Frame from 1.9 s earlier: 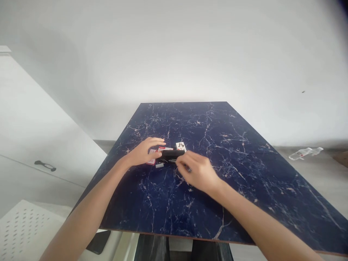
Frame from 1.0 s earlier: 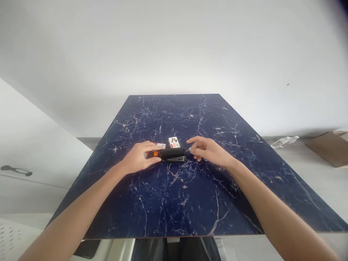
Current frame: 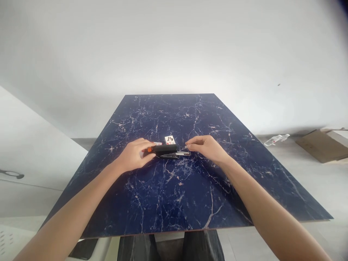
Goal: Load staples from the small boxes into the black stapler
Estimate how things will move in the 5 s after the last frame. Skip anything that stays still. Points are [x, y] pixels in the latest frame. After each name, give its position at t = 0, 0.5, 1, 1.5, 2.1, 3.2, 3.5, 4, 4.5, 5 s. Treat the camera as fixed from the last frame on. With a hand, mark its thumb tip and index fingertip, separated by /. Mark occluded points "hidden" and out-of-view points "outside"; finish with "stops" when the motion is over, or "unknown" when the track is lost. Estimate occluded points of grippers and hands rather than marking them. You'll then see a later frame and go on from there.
black stapler with orange button: [164, 150] [163, 150] [164, 152] [164, 152] [167, 153] [172, 157] stops
red and white staple box: hidden hidden hidden hidden hidden [149, 143] [157, 154] [162, 159] [162, 162] [162, 166]
red and white staple box: hidden hidden hidden hidden hidden [152, 149] [158, 159] hidden hidden hidden
silver staple strip: [184, 148] [181, 150] [180, 153] hidden hidden hidden hidden hidden hidden hidden
left hand: [154, 154]/[158, 145] [154, 154]/[157, 145] [153, 155]/[157, 145] [153, 157]/[156, 142] [159, 161]/[162, 145] [148, 153]/[154, 140] [159, 164]/[162, 153] [163, 170]/[164, 158] [165, 175]/[162, 160] [162, 152]/[167, 142]
right hand: [188, 146]/[186, 145] [184, 152]/[184, 152] [185, 154]/[184, 156] [184, 158]/[180, 153] [182, 163]/[182, 158] [183, 157]/[181, 157] [181, 156]/[178, 156] [181, 158]/[179, 159] stops

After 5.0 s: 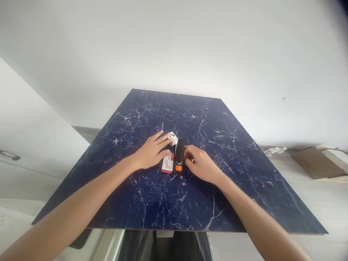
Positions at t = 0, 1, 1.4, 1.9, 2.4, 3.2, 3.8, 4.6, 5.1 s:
black stapler with orange button: [179, 156] [180, 155] [181, 155] [181, 156] [182, 151] [243, 128] [249, 133] [249, 133] [248, 130]
red and white staple box: [168, 163] [169, 161] [170, 161] [171, 163] [174, 160] [236, 134] [239, 136] [245, 138] [236, 137]
red and white staple box: hidden hidden hidden hidden hidden hidden hidden [245, 143] [229, 143]
small white box with picture: [172, 138] [170, 146] [170, 145] [171, 146] [173, 145] [232, 127] [234, 128] [234, 128] [232, 128]
left hand: [170, 149]/[174, 140] [170, 175]/[174, 139] [170, 177]/[175, 140] [167, 176]/[173, 141] [172, 173]/[176, 138] [236, 146]/[231, 123] [210, 146]/[209, 133] [183, 163]/[187, 149] [175, 150]/[178, 141]
right hand: [189, 159]/[186, 159] [189, 159]/[186, 160] [189, 158]/[187, 160] [189, 159]/[186, 160] [184, 159]/[188, 149] [242, 134]/[245, 127] [224, 131]/[223, 121] [177, 173]/[175, 144] [238, 131]/[251, 123]

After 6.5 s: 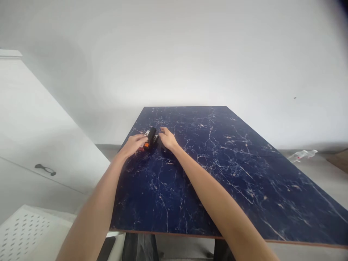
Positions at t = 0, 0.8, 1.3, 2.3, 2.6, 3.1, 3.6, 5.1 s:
black stapler with orange button: [151, 138] [151, 139] [154, 137] [152, 139] [153, 138] [158, 138] [155, 136] [155, 136]
red and white staple box: [142, 144] hidden hidden [139, 139] [137, 139] [149, 137] [153, 153] [161, 145]
left hand: [148, 138]/[149, 138] [143, 141]/[145, 137] [144, 140]/[146, 137] [135, 137]/[135, 132] [139, 144]/[136, 138] [150, 144]/[147, 139] [144, 133]/[143, 134] [160, 148]/[163, 141]
right hand: [160, 133]/[158, 129] [162, 138]/[159, 134] [173, 139]/[168, 137] [177, 139]/[175, 141] [168, 141]/[165, 140] [167, 143]/[165, 138] [168, 122]/[167, 121] [173, 142]/[170, 141]

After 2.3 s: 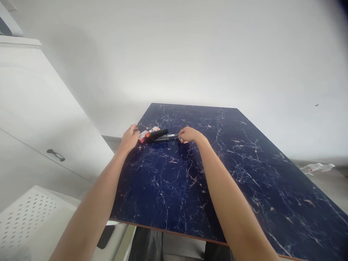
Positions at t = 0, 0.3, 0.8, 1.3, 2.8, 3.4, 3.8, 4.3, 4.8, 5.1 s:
red and white staple box: [144, 135] [143, 135] [155, 134] [157, 150] [166, 143] [168, 146] [170, 147] [169, 146] [171, 144] [172, 143]
left hand: [140, 132]/[141, 127] [144, 140]/[141, 134] [155, 140]/[153, 135] [150, 130]/[149, 130] [164, 146]/[168, 139] [164, 147]/[171, 139] [165, 148]/[172, 142] [165, 150]/[169, 143] [169, 149]/[173, 142] [169, 148]/[172, 141]
right hand: [183, 138]/[179, 140] [173, 139]/[170, 138] [171, 141]/[170, 136] [175, 120]/[174, 119] [178, 141]/[175, 140] [179, 143]/[175, 143] [180, 144]/[175, 144] [179, 145]/[175, 144] [181, 139]/[181, 138] [182, 139]/[179, 140]

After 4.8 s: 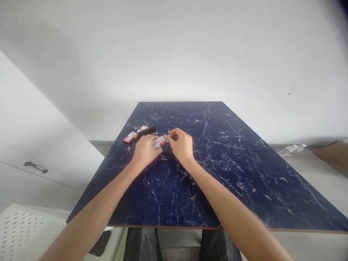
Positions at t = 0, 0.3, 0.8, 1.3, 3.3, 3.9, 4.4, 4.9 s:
black stapler with orange button: [147, 132] [147, 132] [147, 132] [147, 132] hidden [181, 151] stops
red and white staple box: [159, 142] [159, 141] [158, 142] [156, 139] [168, 165] stops
red and white staple box: [130, 137] [130, 137] [130, 137] [130, 137] hidden hidden [165, 147] [163, 148]
small white box with picture: [142, 129] [142, 129] [142, 129] [142, 129] hidden [178, 143] stops
left hand: [158, 147]/[161, 140] [158, 146]/[160, 139] [158, 145]/[160, 136] [158, 142]/[159, 131] unknown
right hand: [168, 136]/[168, 135] [169, 136]/[166, 138] [165, 136]/[165, 135] [160, 139]/[157, 133] [185, 152]/[180, 143] [189, 156]/[191, 155] [199, 155]/[196, 151] [195, 154]/[194, 157]

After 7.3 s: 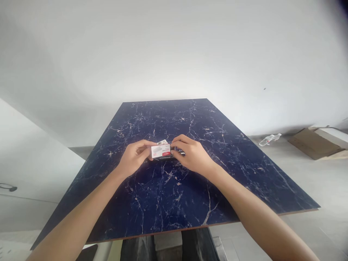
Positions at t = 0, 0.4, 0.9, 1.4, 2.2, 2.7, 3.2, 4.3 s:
red and white staple box: [161, 151] [161, 148] [159, 143] [163, 149] [167, 157] [172, 173] stops
silver staple strip: hidden [173, 141] [183, 142] hidden hidden [184, 145] [180, 149] [178, 153]
left hand: [153, 148]/[156, 146] [153, 147]/[155, 145] [150, 144]/[152, 142] [155, 147]/[158, 145] [167, 164]/[169, 147] [164, 164]/[166, 158] [150, 147]/[152, 148] [151, 148]/[153, 149]
right hand: [174, 150]/[170, 149] [179, 143]/[176, 144] [184, 135]/[183, 138] [173, 143]/[172, 145] [172, 161]/[175, 155] [185, 142]/[183, 142] [181, 151]/[177, 148] [178, 154]/[177, 153]

